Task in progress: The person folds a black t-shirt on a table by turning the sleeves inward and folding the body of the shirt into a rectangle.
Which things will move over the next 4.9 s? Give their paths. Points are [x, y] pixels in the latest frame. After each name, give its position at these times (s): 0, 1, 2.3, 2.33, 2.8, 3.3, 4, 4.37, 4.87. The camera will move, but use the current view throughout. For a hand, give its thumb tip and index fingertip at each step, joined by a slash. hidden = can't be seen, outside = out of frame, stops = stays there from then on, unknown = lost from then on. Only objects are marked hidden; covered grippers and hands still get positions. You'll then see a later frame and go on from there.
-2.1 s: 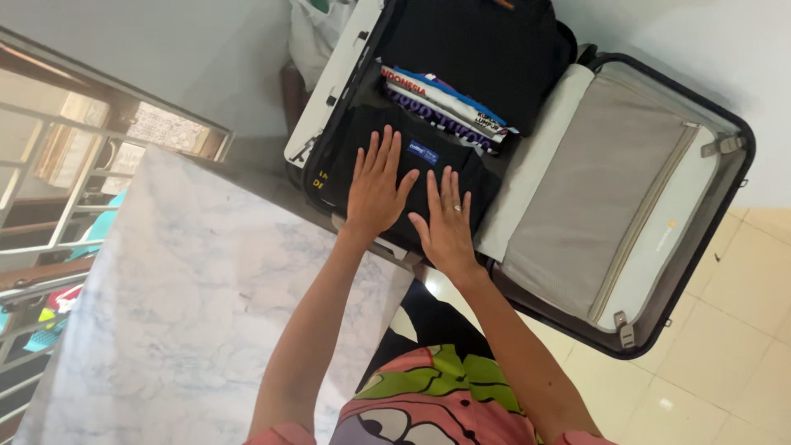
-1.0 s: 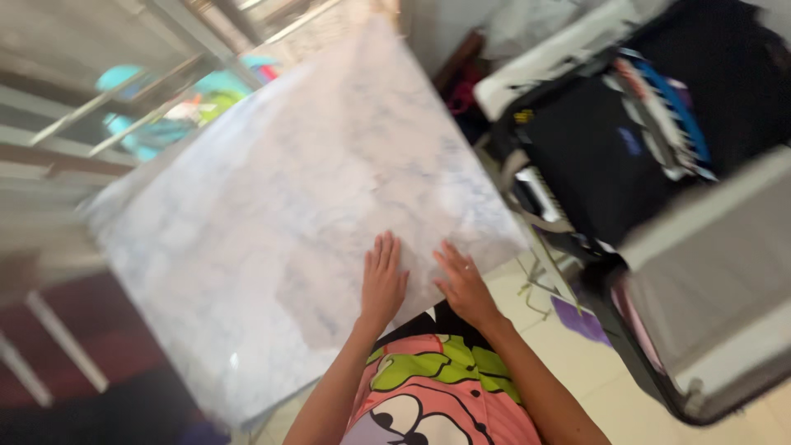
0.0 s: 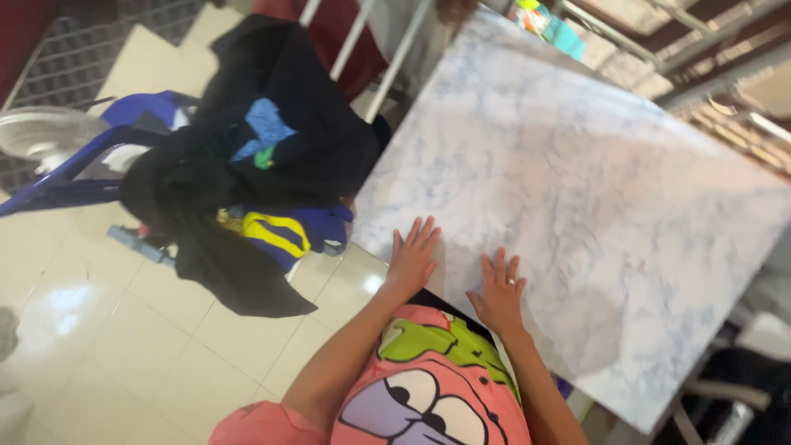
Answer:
black t-shirt with blue face print and green lettering: [253, 155] [304, 187] [346, 249] [354, 251] [455, 268] [586, 308] [582, 315] [592, 296] [647, 303]
left hand: [433, 267]/[437, 230] [272, 253]/[246, 218] [376, 310]/[387, 280] [388, 313]/[401, 284] [495, 339]/[500, 323] [515, 301]/[520, 285] [492, 277]/[487, 270] [545, 203]/[535, 200] [663, 176]/[651, 164]
right hand: [469, 294]/[486, 256] [350, 231]/[341, 216] [514, 267]/[521, 237] [529, 265]/[535, 239] [748, 354]/[752, 343] outside outside outside outside

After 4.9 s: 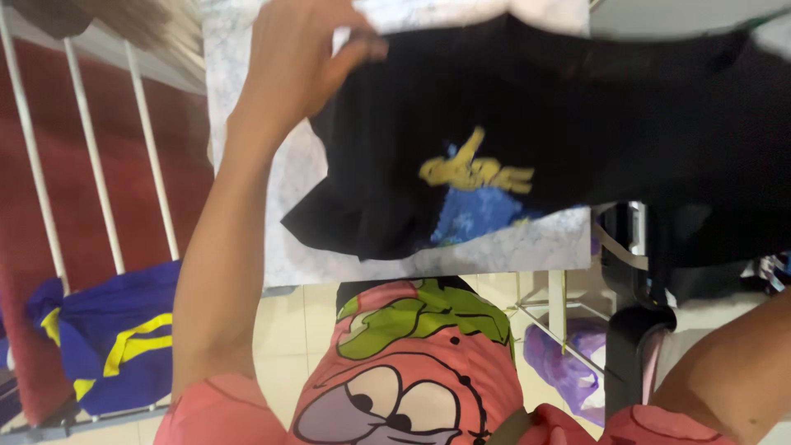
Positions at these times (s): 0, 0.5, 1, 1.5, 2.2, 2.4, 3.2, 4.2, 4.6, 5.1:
black t-shirt with blue face print and green lettering: [494, 155] [568, 133] [470, 165] [446, 165] [406, 151] [396, 153] [396, 162] [404, 143] [407, 146] [406, 139]
left hand: [378, 53]/[364, 48] [315, 9]/outside [287, 184]/[294, 176] [244, 159]/[252, 151] [356, 244]/[333, 211] [344, 250]/[314, 219] [337, 241]/[305, 214] [385, 173]/[358, 139] stops
right hand: [730, 248]/[749, 247] [712, 305]/[730, 293] [479, 299]/[480, 288] [440, 287]/[450, 281] [518, 207]/[524, 193] [542, 206]/[565, 186] [578, 230]/[594, 232] [518, 68]/[498, 75] [494, 65]/[484, 69] [572, 36]/[584, 12]

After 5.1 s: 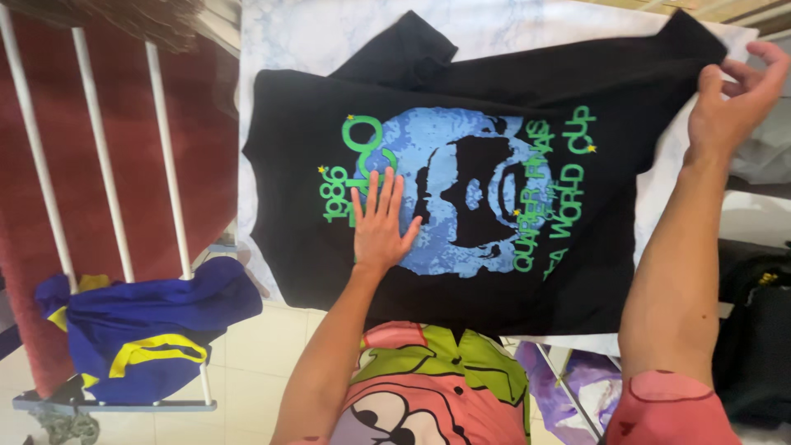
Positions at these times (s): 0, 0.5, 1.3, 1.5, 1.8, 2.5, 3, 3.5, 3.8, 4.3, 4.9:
black t-shirt with blue face print and green lettering: [451, 192] [454, 188] [459, 196] [459, 197] [443, 177] stops
left hand: [419, 218]/[396, 176] [418, 216]/[397, 175] [414, 222]/[399, 183] [389, 240]/[366, 208] [374, 242]/[348, 210] [360, 185]/[334, 147] [380, 172]/[355, 134] [344, 226]/[313, 198] [409, 239]/[392, 206] [323, 253]/[291, 227] [301, 272]/[277, 271]
right hand: [695, 89]/[725, 64] [595, 228]/[627, 230] [611, 311]/[639, 315] [612, 324]/[636, 323] [595, 279]/[621, 270] [490, 184]/[514, 150] [435, 203]/[448, 168] [561, 239]/[591, 214] [433, 247]/[436, 219] [565, 258]/[592, 233] [478, 291]/[488, 271]

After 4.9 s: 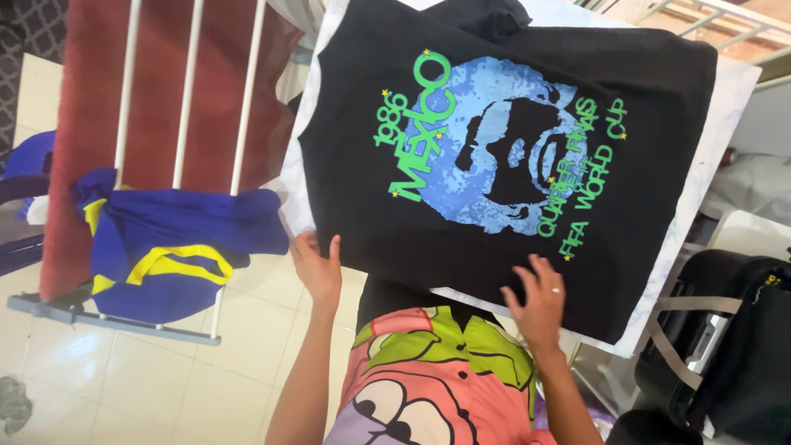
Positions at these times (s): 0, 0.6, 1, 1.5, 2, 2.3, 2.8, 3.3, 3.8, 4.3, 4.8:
left hand: [337, 237]/[313, 232] [339, 258]/[338, 256] [328, 253]/[331, 268] [301, 254]/[309, 270] [321, 166]/[332, 167] [343, 161]/[334, 147] [325, 185]/[308, 172] [313, 186]/[306, 184] [480, 244]/[486, 215] [487, 235]/[485, 192] [456, 221]/[438, 191]
right hand: [508, 287]/[522, 266] [498, 305]/[495, 286] [569, 317]/[566, 294] [607, 335]/[607, 323] [655, 267]/[663, 263] [631, 252]/[647, 254] [640, 266]/[646, 271] [637, 271]/[655, 275] [561, 256]/[577, 235] [577, 254]/[602, 225] [627, 253]/[657, 227]

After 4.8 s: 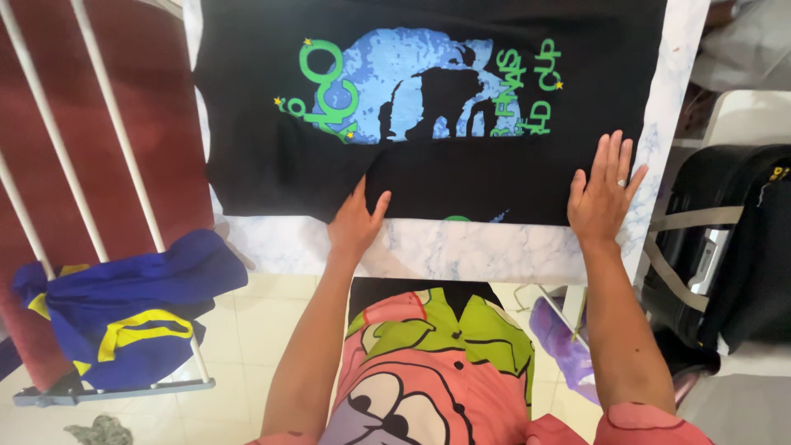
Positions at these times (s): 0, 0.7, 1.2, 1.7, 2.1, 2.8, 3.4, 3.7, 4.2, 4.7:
black t-shirt with blue face print and green lettering: [426, 99] [426, 99] [426, 99] [408, 97] [417, 94] [433, 121] [424, 127] [426, 120] [424, 116] [412, 117]
left hand: [388, 193]/[361, 166] [305, 208]/[277, 192] [291, 235]/[285, 208] [242, 221]/[219, 203] [227, 211]/[214, 207] [237, 250]/[227, 242] [277, 197]/[264, 191] [275, 186]/[270, 195] [267, 196]/[259, 200] [257, 173]/[270, 168]
right hand: [579, 174]/[606, 137] [569, 161]/[596, 126] [331, 230]/[318, 212] [352, 215]/[340, 201] [447, 214]/[440, 203] [465, 234]/[463, 230] [346, 215]/[356, 218] [356, 213]/[366, 222] [360, 216]/[373, 212] [361, 180]/[365, 178]

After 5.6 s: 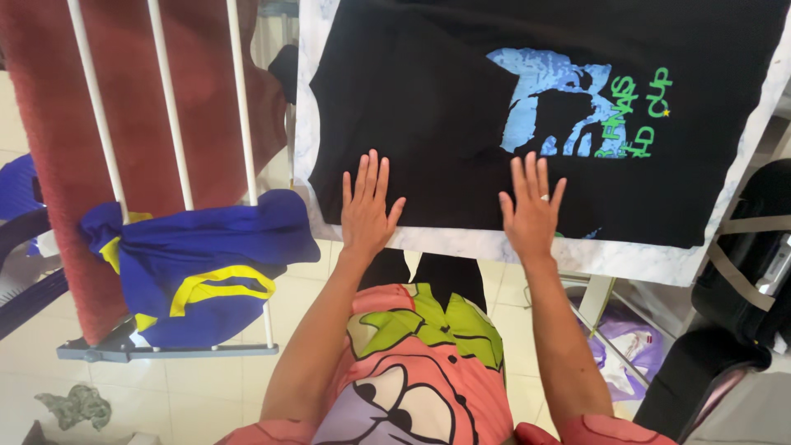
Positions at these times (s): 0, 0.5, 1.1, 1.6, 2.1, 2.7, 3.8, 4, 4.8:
black t-shirt with blue face print and green lettering: [525, 114] [525, 114] [525, 114] [525, 114] [525, 114] [517, 115] [529, 114] [527, 115] [553, 108]
left hand: [403, 199]/[383, 158] [449, 184]/[434, 139] [449, 183]/[432, 138] [453, 188]/[436, 145] [457, 185]/[440, 145] [454, 185]/[440, 145] [453, 186]/[441, 146] [453, 186]/[442, 146] [543, 198]/[550, 165]
right hand: [497, 195]/[513, 160] [513, 182]/[529, 148] [637, 168]/[662, 135] [695, 178]/[728, 152] [695, 218]/[732, 208] [694, 236]/[706, 234] [723, 238]/[730, 234] [714, 236]/[722, 231] [644, 207]/[668, 183]

